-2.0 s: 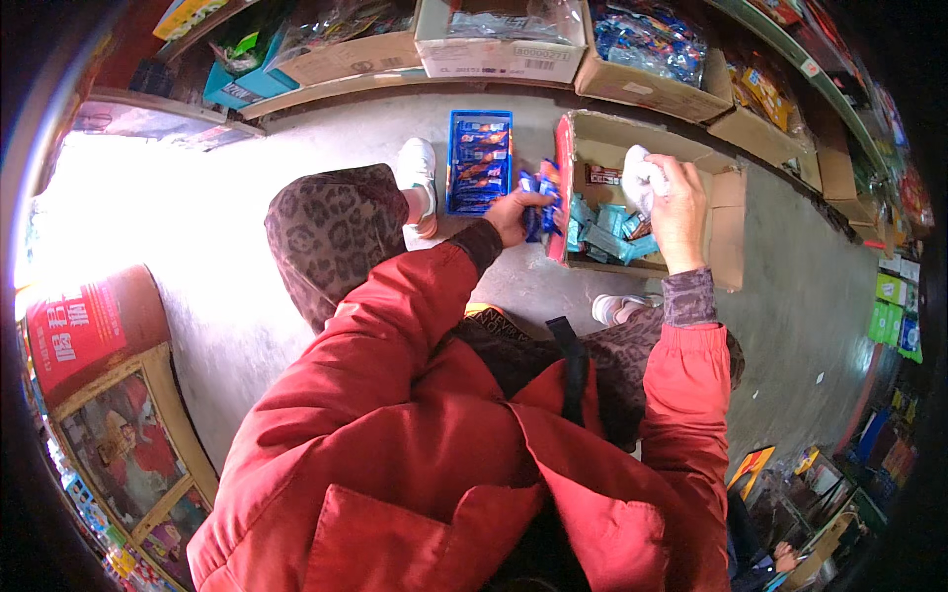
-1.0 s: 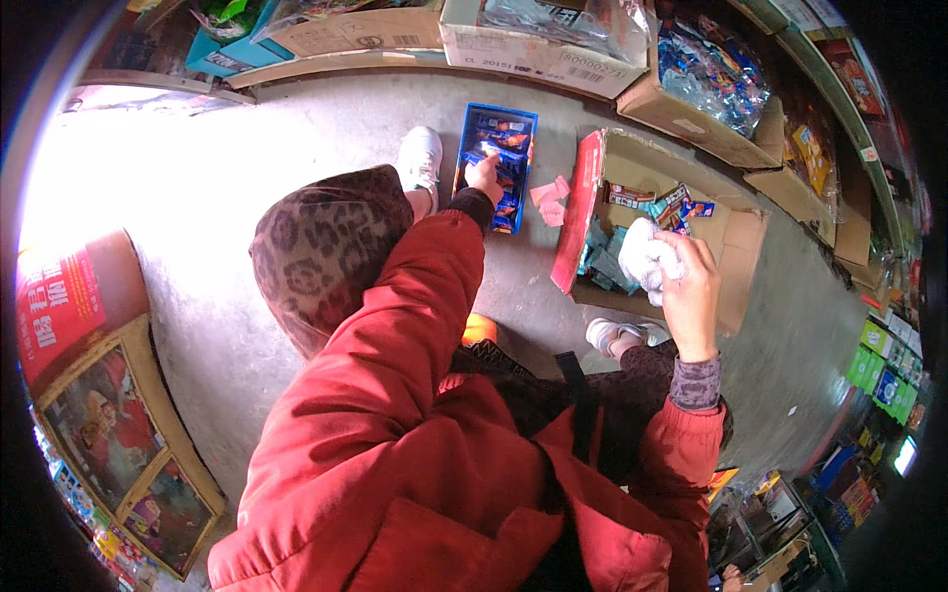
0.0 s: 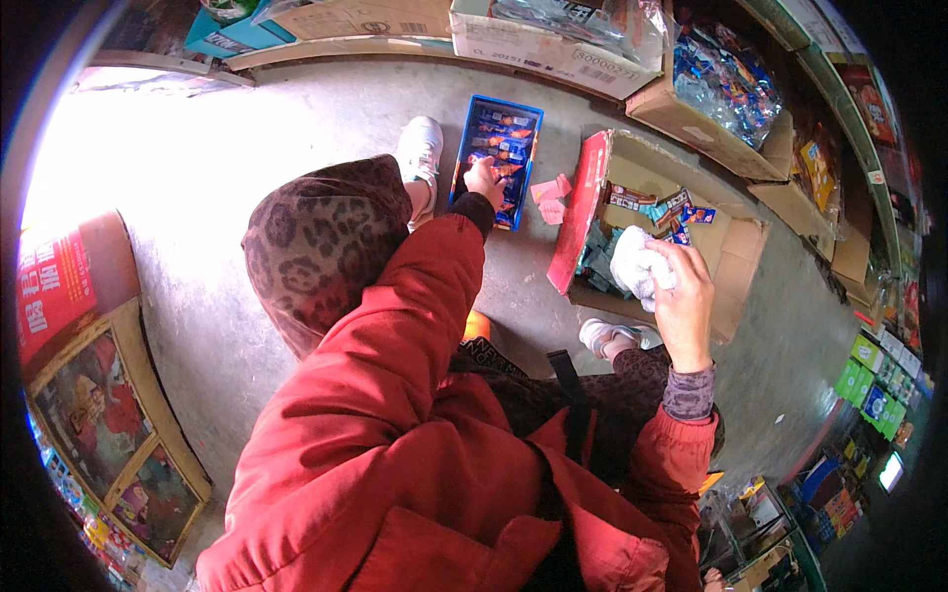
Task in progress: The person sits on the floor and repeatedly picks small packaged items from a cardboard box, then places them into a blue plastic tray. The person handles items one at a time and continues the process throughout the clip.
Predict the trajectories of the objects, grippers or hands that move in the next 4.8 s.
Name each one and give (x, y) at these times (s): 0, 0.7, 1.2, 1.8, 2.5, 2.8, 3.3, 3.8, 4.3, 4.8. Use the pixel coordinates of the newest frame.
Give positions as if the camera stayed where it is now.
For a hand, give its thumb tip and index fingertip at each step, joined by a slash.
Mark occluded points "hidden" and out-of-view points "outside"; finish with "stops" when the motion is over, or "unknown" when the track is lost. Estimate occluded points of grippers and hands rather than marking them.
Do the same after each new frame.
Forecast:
white cloth: (638, 263) (638, 280) (658, 327) (712, 377) (705, 365) (702, 365) (694, 357) (714, 334) (666, 269) (672, 256)
bunch of blue snack bars: (689, 221) (689, 221) (689, 221) (703, 217) (679, 257) (674, 259) (656, 262) (677, 242) (639, 247) (613, 266)
left hand: (492, 161)/(494, 158) (488, 171)/(492, 165) (604, 197)/(610, 194) (681, 228)/(689, 224) (663, 244)/(683, 252) (655, 256)/(682, 250) (642, 258)/(657, 250) (673, 262)/(673, 248) (640, 275)/(654, 224) (616, 293)/(625, 242)
right hand: (660, 273)/(654, 245) (657, 293)/(648, 261) (670, 334)/(670, 312) (712, 399)/(725, 371) (703, 389)/(716, 358) (704, 386)/(713, 352) (695, 376)/(704, 348) (721, 353)/(737, 325) (665, 285)/(677, 262) (673, 256)/(694, 244)

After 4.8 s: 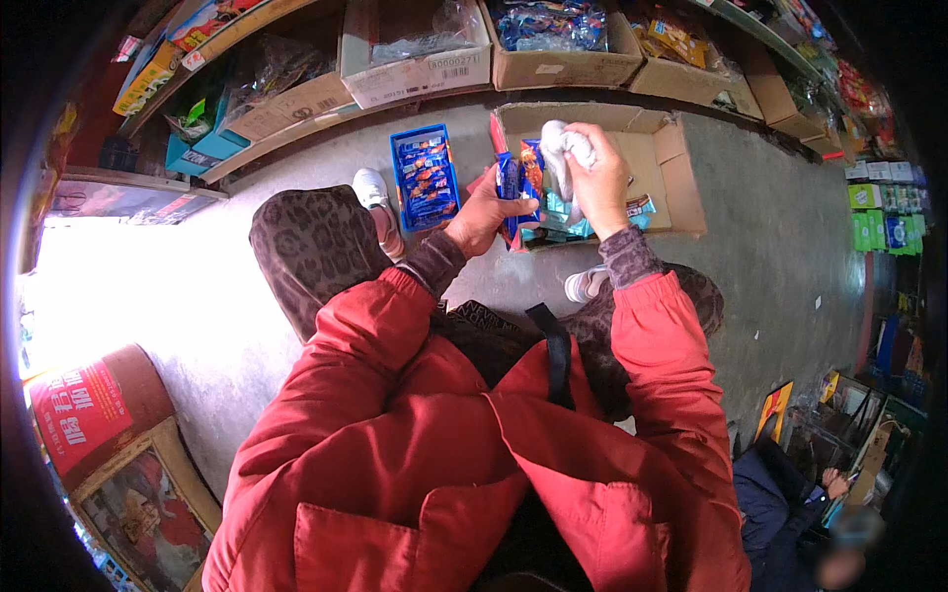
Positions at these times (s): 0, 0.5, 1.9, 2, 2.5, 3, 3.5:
white cloth: (563, 152) (536, 168) (521, 208) (527, 204) (529, 183) (534, 193) (530, 193)
bunch of blue snack bars: (520, 184) (508, 194) (496, 215) (496, 221) (445, 210) (430, 200) (432, 205)
left hand: (538, 205)/(529, 169) (514, 179)/(518, 168) (496, 177)/(519, 184) (499, 184)/(522, 190) (431, 191)/(436, 191) (436, 198)/(438, 194) (424, 196)/(429, 192)
right hand: (566, 154)/(570, 132) (542, 175)/(536, 149) (531, 200)/(510, 188) (537, 195)/(517, 178) (549, 190)/(525, 165) (554, 201)/(530, 177) (551, 202)/(526, 179)

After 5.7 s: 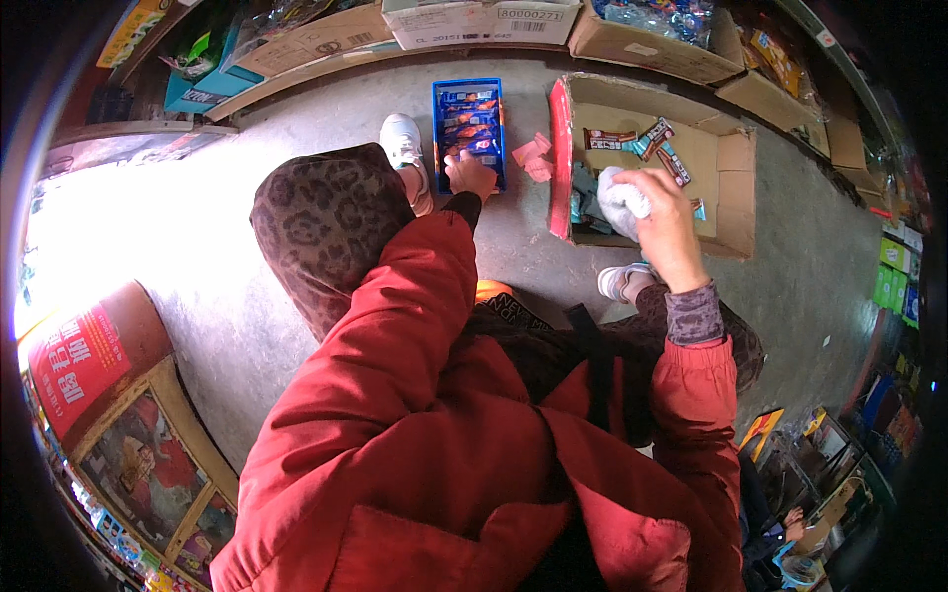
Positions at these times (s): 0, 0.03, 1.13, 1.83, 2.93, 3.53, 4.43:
white cloth: (622, 201) (629, 200) (741, 233) (737, 239) (682, 248) (691, 208) (658, 182)
cardboard box with red side: (653, 166) (653, 166) (646, 172) (625, 173) (631, 165) stops
bunch of brown and teal snack bars: (610, 141) (610, 141) (610, 141) (610, 141) (595, 142) (635, 141) (521, 158)
left hand: (485, 170)/(468, 157) (485, 166)/(469, 154) (555, 203)/(546, 180) (525, 198)/(516, 172) (574, 156)/(573, 141) (635, 177)/(624, 152) (523, 144)/(533, 139)
right hand: (637, 210)/(619, 179) (646, 206)/(628, 175) (752, 233)/(763, 203) (746, 240)/(755, 209) (696, 270)/(688, 228) (703, 232)/(700, 185) (679, 187)/(665, 149)

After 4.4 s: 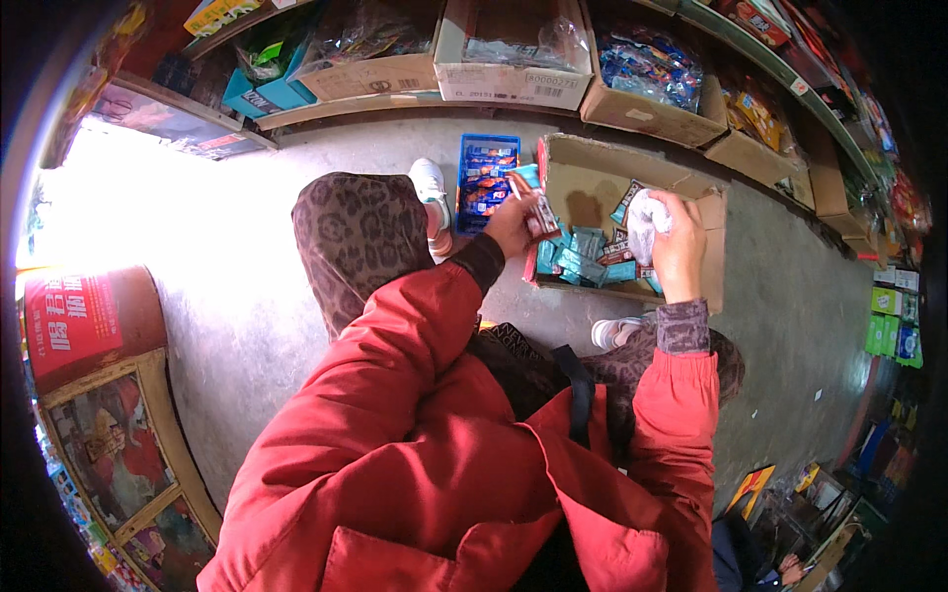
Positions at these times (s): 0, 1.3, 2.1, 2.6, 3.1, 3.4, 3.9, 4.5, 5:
white cloth: (646, 223) (615, 234) (609, 239) (607, 238) (605, 240) (606, 241) (607, 239) (619, 281) (623, 295)
bunch of brown and teal snack bars: (532, 203) (489, 157) (488, 160) (489, 148) stops
bunch of brown and teal snack bars: hidden hidden hidden hidden hidden hidden hidden (592, 235) (588, 264)
left hand: (534, 194)/(543, 191) (489, 163)/(492, 167) (486, 168)/(484, 172) (515, 160)/(511, 152) (503, 168)/(502, 158) (501, 171)/(504, 166) (500, 172)/(506, 164) (581, 188)/(588, 186) (577, 263)/(592, 256)
right hand: (664, 228)/(652, 194) (634, 255)/(618, 217) (631, 261)/(613, 222) (626, 260)/(610, 222) (614, 265)/(608, 224) (627, 261)/(608, 227) (627, 259)/(609, 225) (636, 288)/(621, 265) (640, 305)/(626, 281)

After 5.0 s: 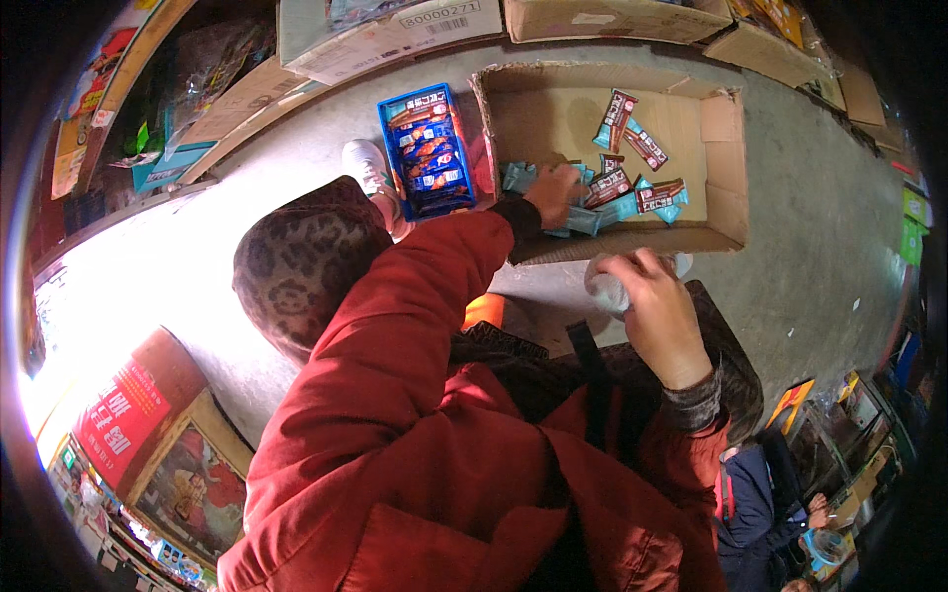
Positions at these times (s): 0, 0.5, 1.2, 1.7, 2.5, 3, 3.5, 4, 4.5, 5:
white cloth: (607, 287) (611, 286) (621, 203) (601, 170) (596, 200) (583, 209) (581, 215) (573, 216) stops
bunch of brown and teal snack bars: (573, 216) (576, 201) (565, 194) (538, 241) (419, 137) (410, 111) (416, 113) (425, 118) stops
left hand: (565, 203)/(582, 189) (578, 223)/(597, 209) (557, 127)/(595, 130) (530, 149)/(576, 162) (442, 135)/(445, 133) (423, 110)/(419, 115) (432, 113)/(421, 116) (438, 119)/(432, 119) (451, 123)/(447, 126) (443, 111)/(445, 119)
right hand: (632, 295)/(609, 271) (637, 296)/(613, 270) (647, 219)/(622, 176) (622, 154)/(603, 125) (621, 192)/(593, 160) (616, 209)/(579, 175) (618, 222)/(579, 187) (602, 224)/(569, 192) (600, 224)/(563, 194) (599, 231)/(562, 199)

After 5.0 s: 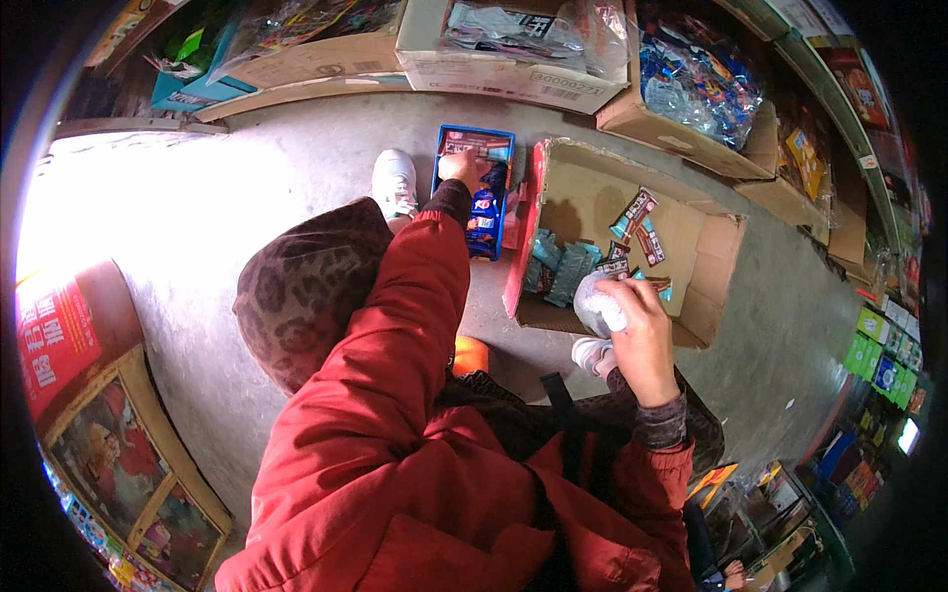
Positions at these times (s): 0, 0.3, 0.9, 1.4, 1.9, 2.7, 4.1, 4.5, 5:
white cloth: (598, 303) (596, 303) (600, 314) (665, 346) (663, 357) (660, 350) (628, 289) (620, 297) (610, 304)
bunch of brown and teal snack bars: hidden hidden hidden (565, 268) (560, 258) (579, 269) (481, 181) (474, 171) (478, 172)
left hand: (481, 151)/(478, 158) (471, 146)/(480, 155) (467, 151)/(473, 155) (582, 231)/(581, 224) (566, 277)/(544, 251) (573, 262)/(579, 255) (470, 173)/(484, 169) (466, 167)/(474, 167) (472, 169)/(474, 170)
right hand: (620, 319)/(603, 287) (618, 318)/(602, 288) (625, 332)/(605, 299) (685, 349)/(682, 318) (650, 366)/(677, 337) (671, 352)/(675, 325) (644, 288)/(639, 258) (636, 299)/(630, 267) (632, 309)/(618, 276)

